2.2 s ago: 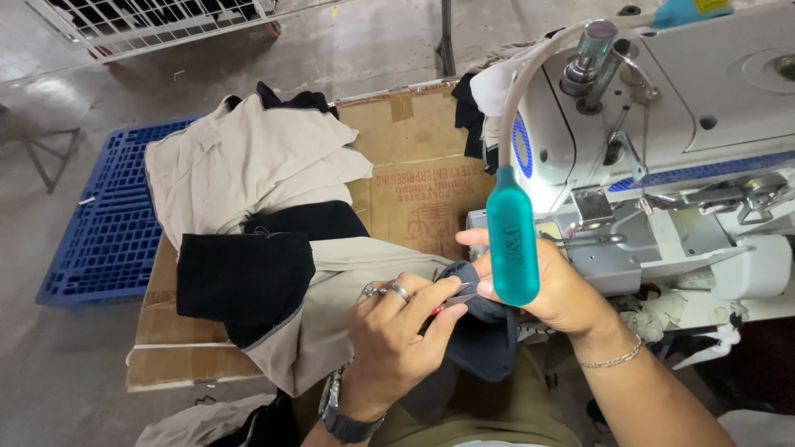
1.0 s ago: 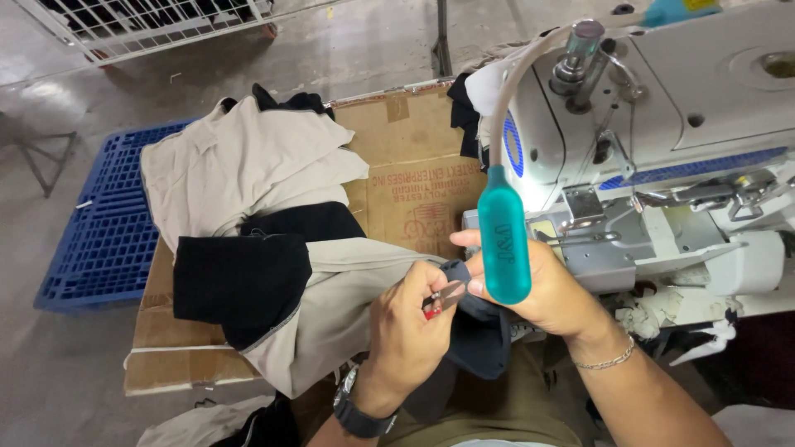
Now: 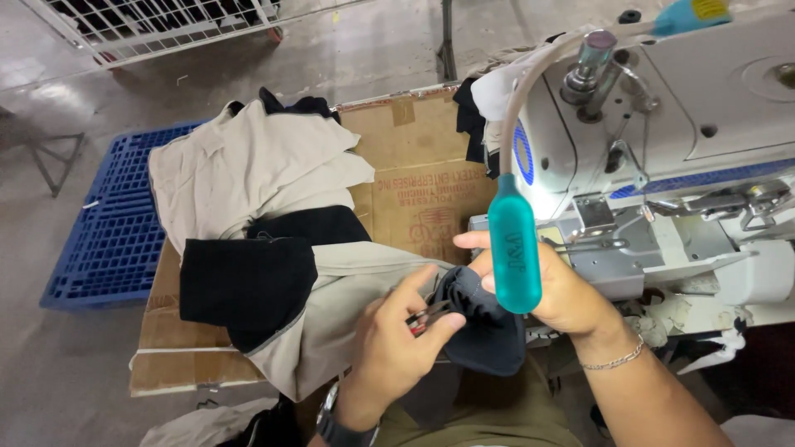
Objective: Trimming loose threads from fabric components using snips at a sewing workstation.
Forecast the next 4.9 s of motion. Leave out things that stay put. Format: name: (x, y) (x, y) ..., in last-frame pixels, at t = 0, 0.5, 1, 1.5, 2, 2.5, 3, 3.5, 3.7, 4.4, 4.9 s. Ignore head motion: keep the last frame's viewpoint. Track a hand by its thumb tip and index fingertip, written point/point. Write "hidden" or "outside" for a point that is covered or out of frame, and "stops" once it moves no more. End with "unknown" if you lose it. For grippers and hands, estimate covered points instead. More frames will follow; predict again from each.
red-handled thread snips: (425, 319) (397, 299) (414, 305) (453, 319) (396, 304) (432, 311) (435, 312) (446, 306) (459, 318) (450, 303) (413, 327)
left hand: (450, 312)/(439, 276) (421, 288)/(414, 303) (434, 292)/(425, 267) (424, 315)/(460, 292) (417, 295)/(404, 283) (444, 311)/(436, 298) (449, 316)/(439, 303) (452, 305)/(447, 295) (460, 319)/(455, 307) (452, 301)/(454, 295) (447, 332)/(442, 323)
right hand: (483, 285)/(468, 262) (478, 305)/(470, 292) (478, 292)/(456, 240) (476, 287)/(464, 279) (476, 287)/(458, 235) (477, 292)/(469, 287) (477, 296)/(474, 292) (474, 297)/(461, 268) (476, 295)/(457, 246) (479, 300)/(461, 261) (490, 327)/(477, 315)

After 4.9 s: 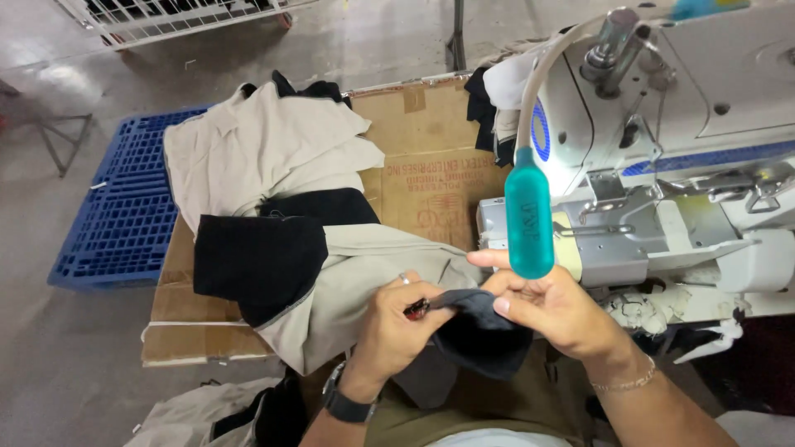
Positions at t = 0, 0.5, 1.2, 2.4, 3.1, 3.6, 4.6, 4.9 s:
red-handled thread snips: (417, 308) (423, 274) (435, 276) (464, 334) (402, 307) (414, 281) (436, 349) (472, 332)
beige garment with black cuffs: (356, 269) (370, 257) (377, 262) (389, 264) (395, 258) (380, 262) (378, 273) (373, 272)
left hand: (452, 313)/(446, 305) (445, 278)/(437, 299) (459, 277)/(447, 301) (469, 342)/(470, 321) (436, 307)/(443, 296) (439, 284)/(444, 299) (459, 336)/(471, 333) (497, 320)/(495, 317)
right hand: (495, 307)/(482, 296) (508, 335)/(486, 284) (507, 320)/(501, 316) (510, 326)/(484, 296) (505, 329)/(475, 293) (507, 340)/(489, 295) (536, 299)/(540, 306) (510, 310)/(530, 304)

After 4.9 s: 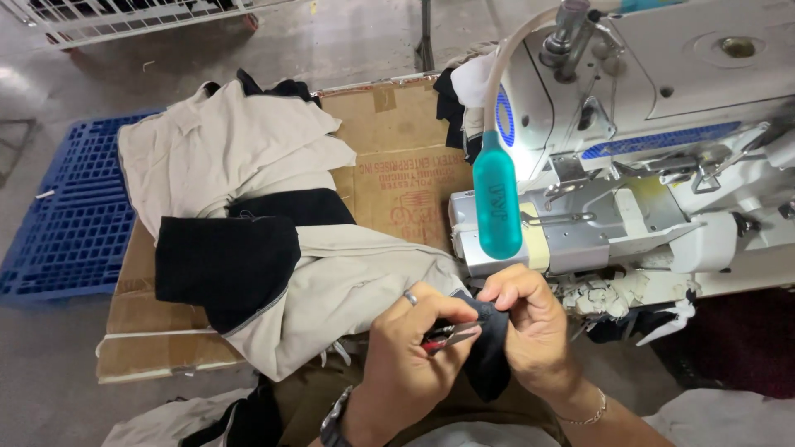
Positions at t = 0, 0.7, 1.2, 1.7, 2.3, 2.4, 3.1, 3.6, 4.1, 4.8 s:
red-handled thread snips: (447, 337) (480, 353) (425, 342) (440, 341) (434, 329) (454, 321) (445, 330) (379, 310) (430, 330) (388, 366)
left hand: (471, 325)/(470, 322) (455, 331)/(466, 324) (444, 339)/(426, 323) (459, 346)/(441, 326) (470, 332)/(440, 311) (477, 323)/(454, 309) (450, 322)/(456, 311) (403, 296)/(404, 311) (448, 331)/(441, 304) (428, 358)/(406, 322)
right hand: (483, 314)/(503, 308) (476, 334)/(487, 321) (476, 317)/(486, 321) (474, 327)/(484, 325) (473, 321)/(484, 319) (471, 321)/(483, 317) (468, 316)/(484, 317) (472, 315)/(480, 318) (475, 310)/(488, 308) (477, 299)/(486, 299)

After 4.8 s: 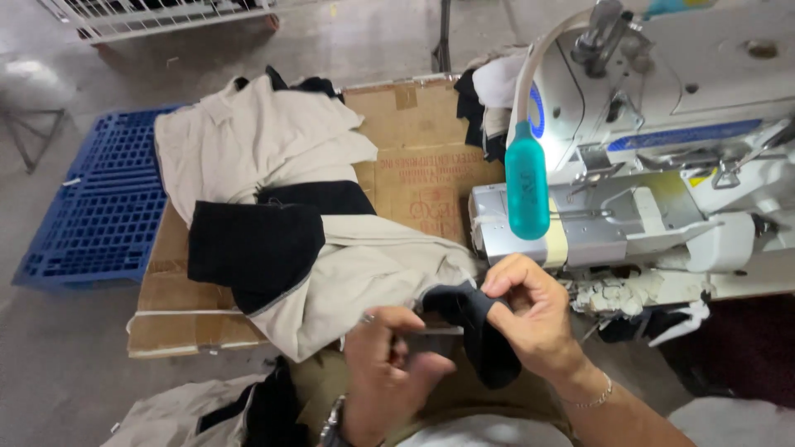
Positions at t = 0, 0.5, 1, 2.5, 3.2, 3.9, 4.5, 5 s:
red-handled thread snips: (397, 354) (368, 308) (367, 283) (400, 233) (417, 243) (405, 234) (385, 271) (441, 305)
beige garment with black cuffs: (364, 267) (365, 263) (370, 253) (348, 260) (354, 258) (343, 267) (322, 302) (337, 286)
left hand: (437, 347)/(416, 313) (402, 310)/(406, 311) (399, 278)/(386, 305) (427, 223)/(410, 254) (440, 247)/(445, 266) (437, 231)/(435, 246) (432, 262)/(405, 229) (463, 304)/(451, 284)
right hand: (487, 296)/(496, 296) (491, 297)/(483, 286) (506, 334)/(502, 347) (532, 332)/(530, 344) (507, 318)/(499, 329) (489, 329)/(477, 338) (486, 293)/(469, 296) (481, 293)/(459, 290)

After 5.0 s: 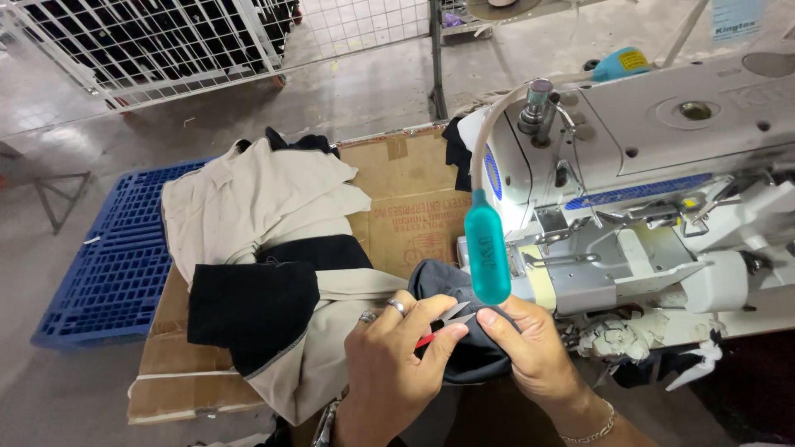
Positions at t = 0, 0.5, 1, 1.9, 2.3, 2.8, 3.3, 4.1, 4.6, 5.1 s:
red-handled thread snips: (441, 324) (443, 323) (432, 319) (443, 324) (429, 325) (435, 330) (438, 330) (435, 341) (414, 340) (421, 333)
beige garment with black cuffs: (344, 308) (345, 307) (348, 300) (354, 293) stops
left hand: (462, 322)/(451, 304) (463, 323)/(454, 301) (449, 324)/(449, 309) (463, 324)/(451, 299) (448, 330)/(436, 317) (457, 332)/(446, 306) (458, 331)/(447, 305) (457, 345)/(446, 329) (461, 343)/(432, 313) (443, 325)/(439, 312)
right hand: (483, 313)/(462, 312) (482, 314)/(461, 306) (478, 318)/(460, 310) (482, 318)/(466, 310) (481, 318)/(465, 308) (480, 321)/(462, 305) (481, 322)/(462, 306) (479, 327)/(461, 323) (485, 327)/(466, 316) (478, 333)/(472, 340)

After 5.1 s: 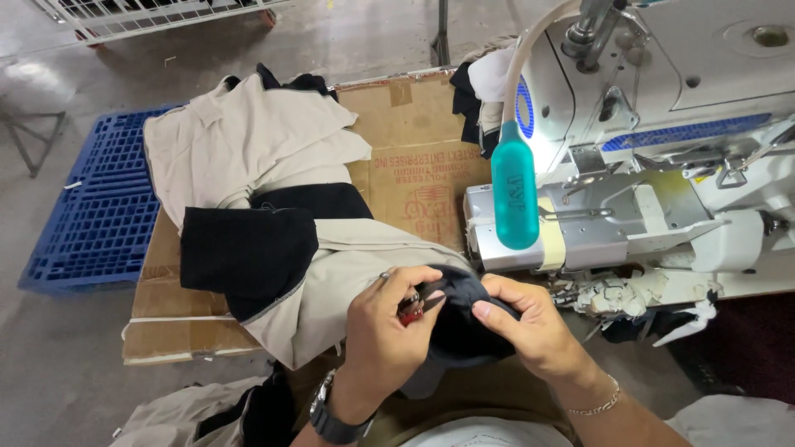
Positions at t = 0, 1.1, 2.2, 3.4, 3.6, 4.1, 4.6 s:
red-handled thread snips: (417, 307) (439, 308) (423, 305) (416, 286) (399, 283) (398, 340) (465, 340)
left hand: (440, 299)/(436, 285) (451, 292)/(461, 285) (449, 291)/(447, 292) (428, 282)/(442, 242) (417, 272)/(426, 267) (439, 337)/(439, 314) (445, 326)/(473, 313)
right hand: (476, 307)/(468, 313) (479, 303)/(455, 291) (476, 305)/(452, 298) (484, 301)/(460, 297) (469, 315)/(474, 299) (484, 307)/(513, 325) (479, 313)/(505, 331)

